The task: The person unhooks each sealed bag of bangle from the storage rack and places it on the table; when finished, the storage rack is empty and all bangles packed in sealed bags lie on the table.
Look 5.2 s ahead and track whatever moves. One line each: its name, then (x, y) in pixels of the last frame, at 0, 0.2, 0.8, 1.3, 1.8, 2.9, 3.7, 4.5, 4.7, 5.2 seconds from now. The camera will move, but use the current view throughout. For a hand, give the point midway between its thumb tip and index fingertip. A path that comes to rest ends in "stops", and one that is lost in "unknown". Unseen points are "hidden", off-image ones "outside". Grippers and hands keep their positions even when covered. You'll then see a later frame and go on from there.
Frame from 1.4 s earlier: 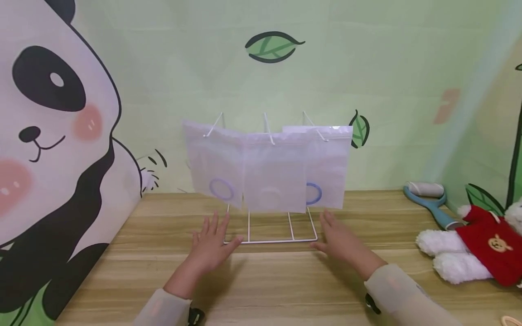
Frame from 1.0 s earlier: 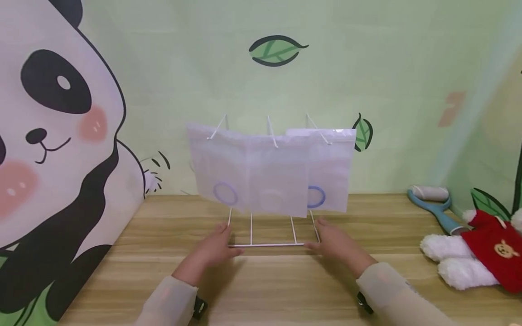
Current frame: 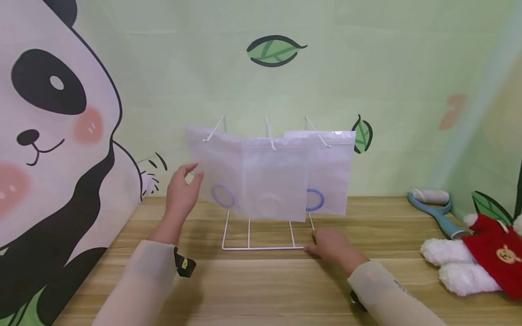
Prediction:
sealed bag with purple bangle: (216, 170) (216, 170) (218, 170) (215, 171) (213, 172) (201, 178) (188, 186) (178, 203) (180, 200) (181, 196)
left hand: (201, 167) (189, 152) (191, 133) (187, 136) (192, 141) (183, 143) (163, 147) (154, 170) (156, 170) (157, 166)

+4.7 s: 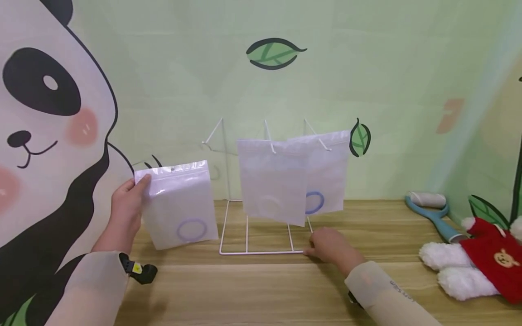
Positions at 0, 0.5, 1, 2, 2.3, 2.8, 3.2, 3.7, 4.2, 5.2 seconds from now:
sealed bag with purple bangle: (179, 205) (183, 196) (181, 208) (202, 206) (202, 206) (192, 221) stops
left hand: (152, 173) (154, 169) (156, 179) (171, 190) (170, 191) (174, 180) (204, 159) (238, 153) (239, 156) (237, 161)

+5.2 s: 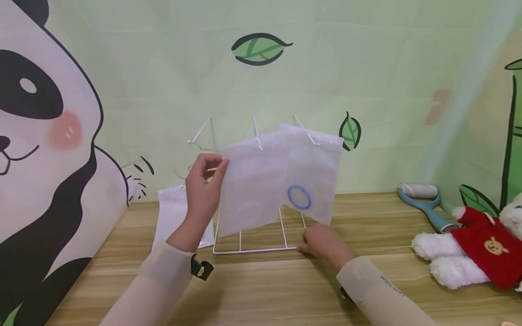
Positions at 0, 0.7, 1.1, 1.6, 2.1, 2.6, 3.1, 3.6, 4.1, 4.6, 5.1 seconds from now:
sealed bag with white bangle: (254, 185) (249, 195) (236, 201) (188, 222) (106, 268) (63, 297) (77, 285) (99, 281) (106, 282) (103, 287) (92, 284)
left hand: (225, 160) (218, 158) (200, 165) (155, 182) (85, 210) (57, 232) (70, 224) (95, 224) (100, 227) (102, 227) unknown

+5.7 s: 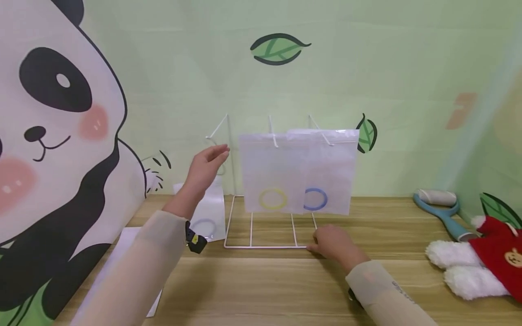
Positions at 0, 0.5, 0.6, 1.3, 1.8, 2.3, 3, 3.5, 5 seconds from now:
sealed bag with yellow bangle: (274, 173) (273, 173) (272, 174) (267, 185) (268, 189) (236, 211) (195, 241) (189, 245) (186, 277)
left hand: (226, 151) (242, 146) (244, 147) (244, 154) (239, 156) (206, 177) (166, 200) (159, 201) (158, 229)

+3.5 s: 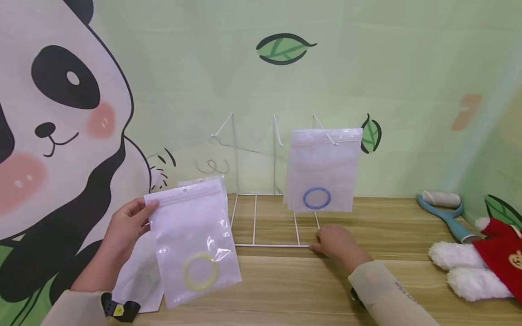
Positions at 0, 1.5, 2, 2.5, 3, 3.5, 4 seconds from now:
sealed bag with yellow bangle: (194, 242) (191, 273) stops
left hand: (164, 198) (163, 226) (187, 213) (236, 223) (235, 227) (239, 234) (241, 234)

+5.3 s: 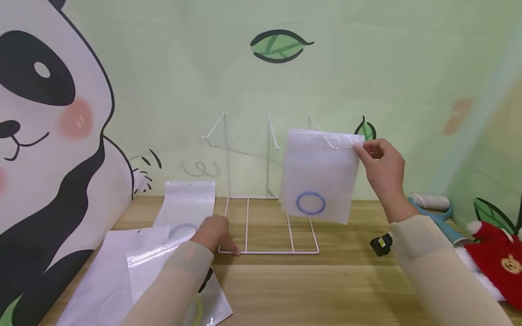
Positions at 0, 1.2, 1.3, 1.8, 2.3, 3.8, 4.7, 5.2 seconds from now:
sealed bag with blue bangle: (321, 177) (341, 198) (341, 204) (310, 239) (283, 259) (263, 297) stops
right hand: (349, 147) (367, 158) (366, 162) (340, 193) (314, 215) (287, 247) (316, 191) (344, 149)

